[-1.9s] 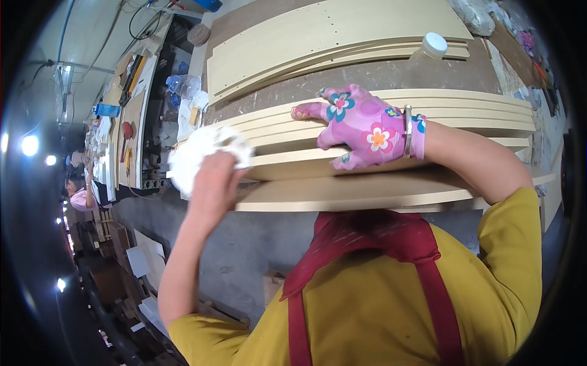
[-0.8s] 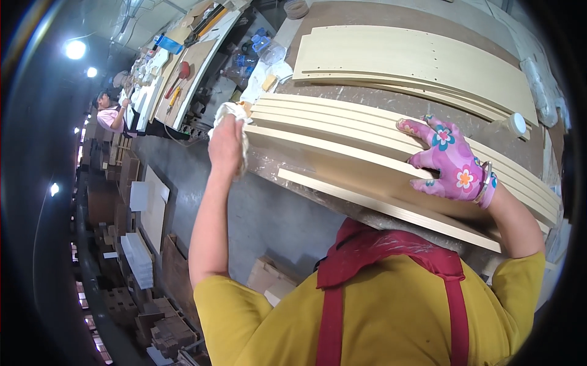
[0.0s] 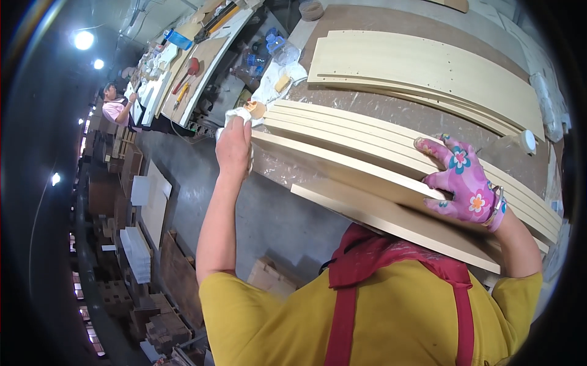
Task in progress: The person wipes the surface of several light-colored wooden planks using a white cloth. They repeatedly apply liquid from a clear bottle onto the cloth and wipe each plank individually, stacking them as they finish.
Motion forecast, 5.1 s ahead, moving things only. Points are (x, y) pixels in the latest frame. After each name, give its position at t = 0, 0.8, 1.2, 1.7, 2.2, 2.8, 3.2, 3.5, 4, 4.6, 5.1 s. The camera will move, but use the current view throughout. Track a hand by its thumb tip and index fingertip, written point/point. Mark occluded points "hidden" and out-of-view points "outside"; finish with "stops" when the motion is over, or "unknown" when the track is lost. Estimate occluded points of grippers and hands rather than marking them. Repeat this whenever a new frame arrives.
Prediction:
white cloth: (237, 126) (250, 128) (241, 146) (259, 148) (256, 151) (239, 139) (231, 140) (221, 138) (269, 142) (243, 131) (258, 126)
left hand: (251, 123)/(244, 128) (264, 128)/(256, 133) (243, 124)/(236, 130) (257, 129)/(247, 129) (256, 132)/(246, 130) (217, 115)/(222, 111) (235, 123)/(227, 126) (217, 120)/(208, 122) (263, 121)/(259, 129) (216, 110)/(227, 116) (296, 121)/(290, 118)

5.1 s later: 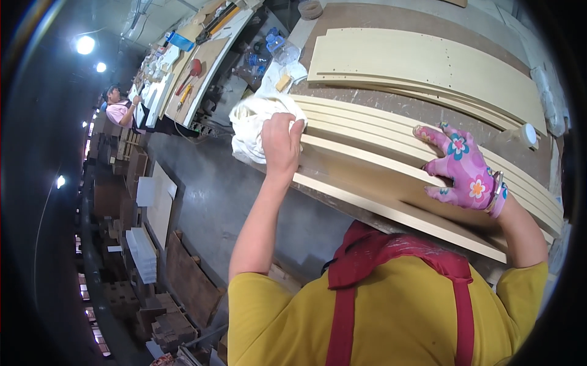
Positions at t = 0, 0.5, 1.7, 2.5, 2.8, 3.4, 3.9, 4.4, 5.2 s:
white cloth: (257, 126) (247, 128) (248, 156) (246, 157) (248, 158) (255, 115) (231, 131) (230, 148) (282, 122)
left hand: (294, 121)/(288, 118) (274, 129)/(270, 130) (251, 132)/(246, 126) (253, 132)/(248, 125) (264, 135)/(252, 125) (276, 120)/(264, 117) (266, 115)/(257, 118) (228, 109)/(225, 116) (327, 147)/(330, 139)

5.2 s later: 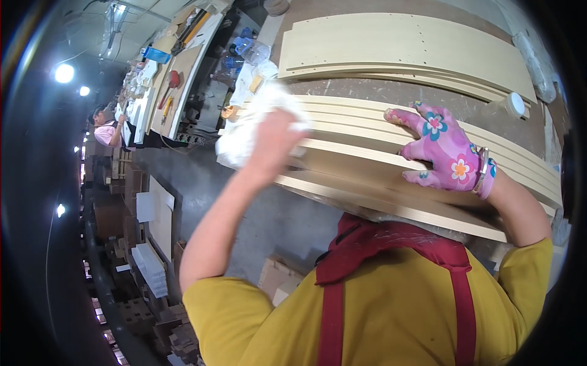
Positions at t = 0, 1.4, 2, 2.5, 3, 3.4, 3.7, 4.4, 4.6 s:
white cloth: (252, 126) (254, 143) (225, 150) (277, 150) (286, 151) (283, 147) (256, 140) (241, 138) (235, 145)
left hand: (301, 144)/(302, 135) (297, 140)/(297, 126) (214, 127)/(209, 118) (328, 167)/(322, 145) (328, 179)/(329, 153) (319, 172)/(316, 152) (284, 156)/(277, 136) (260, 156)/(248, 145) (240, 147)/(230, 137)

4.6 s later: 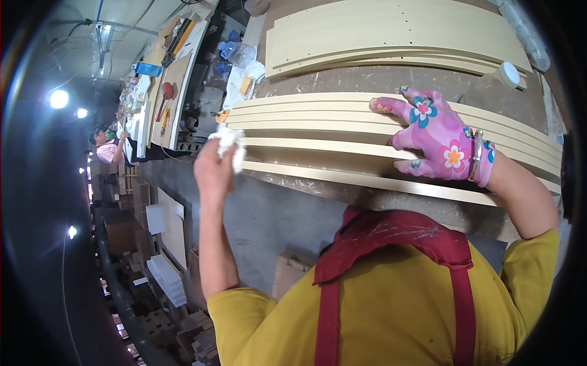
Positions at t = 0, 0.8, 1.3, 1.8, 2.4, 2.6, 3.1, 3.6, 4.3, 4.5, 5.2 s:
white cloth: (229, 146) (223, 157) (220, 163) (219, 167) (217, 174) (217, 175) (222, 174) (223, 159) (223, 163) (199, 166) (227, 153)
left hand: (235, 148)/(224, 139) (229, 142)/(221, 127) (231, 144)/(226, 130) (242, 147)/(228, 124) (252, 146)/(230, 122) (254, 145)/(227, 123) (254, 144)/(230, 124) (221, 135)/(207, 121) (214, 133)/(205, 136) (174, 137)/(179, 139) (222, 145)/(218, 134)
right hand: (404, 164)/(403, 146) (403, 167)/(403, 151) (403, 167)/(404, 152) (403, 165)/(404, 150) (407, 167)/(406, 150) (403, 163)/(407, 149) (402, 165)/(405, 148) (403, 165)/(406, 148) (401, 171)/(404, 156) (401, 172)/(405, 155) (404, 164)/(384, 143)

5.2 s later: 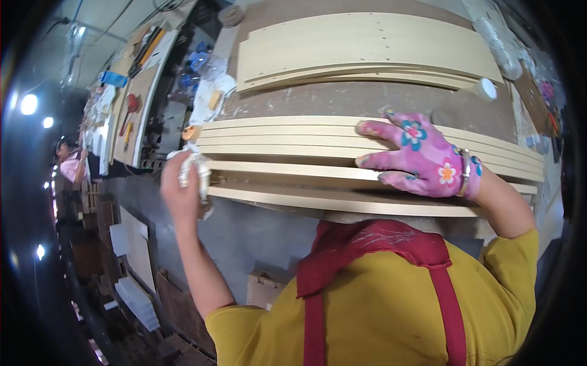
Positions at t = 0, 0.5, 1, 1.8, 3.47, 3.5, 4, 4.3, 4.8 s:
white cloth: (196, 176) (183, 164) (186, 191) (195, 185) (191, 192) (191, 192) (200, 191) (200, 193) (187, 193)
light wooden plank: (347, 174) (337, 171) (335, 188) (338, 184) (340, 179) stops
pair of light wooden planks: (347, 149) (335, 154) (335, 177) (339, 175) (341, 169) stops
left hand: (191, 167)/(186, 155) (207, 176)/(210, 155) (165, 168)/(161, 160) (226, 161)/(223, 157) (211, 158)/(203, 154) (208, 158)/(200, 155) (222, 157)/(209, 152) (223, 160)/(212, 157) (209, 161)/(197, 162)
right hand: (388, 180)/(368, 160) (390, 167)/(368, 155) (386, 202)/(386, 166) (388, 195)/(380, 163) (385, 186)/(388, 162) (385, 186)/(388, 161) (383, 187)/(384, 160) (387, 188)/(383, 159) (383, 185)/(385, 158)

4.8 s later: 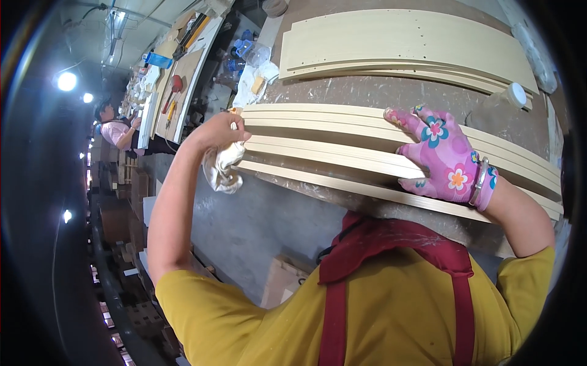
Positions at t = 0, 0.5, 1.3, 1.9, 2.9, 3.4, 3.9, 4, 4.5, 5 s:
white cloth: (225, 165) (266, 154) (299, 178) (272, 142) (290, 148) (328, 155) (222, 160) (252, 142) (247, 113) (433, 81)
light wooden plank: (367, 166) (363, 164) (362, 161) (366, 164) (416, 175) (445, 191) (433, 179) (434, 178) (460, 180) (496, 195)
pair of light wooden planks: (369, 156) (365, 154) (364, 151) (368, 154) (417, 165) (448, 181) (436, 168) (437, 167) (462, 170) (498, 184)
left hand: (249, 138)/(238, 138) (282, 143)/(271, 128) (284, 187)/(282, 167) (303, 155)/(302, 139) (312, 154)/(318, 141) (367, 176)/(375, 164) (154, 140)/(154, 124) (227, 101)/(215, 88) (245, 68)/(245, 48) (388, 187)/(406, 110)
right hand: (407, 179)/(412, 153) (411, 179)/(412, 151) (411, 178)/(411, 147) (412, 180)/(413, 151) (449, 196)/(449, 162) (480, 208)/(487, 181) (483, 201)/(488, 175) (483, 202)/(489, 175) (476, 196)/(482, 172) (472, 194)/(471, 153)

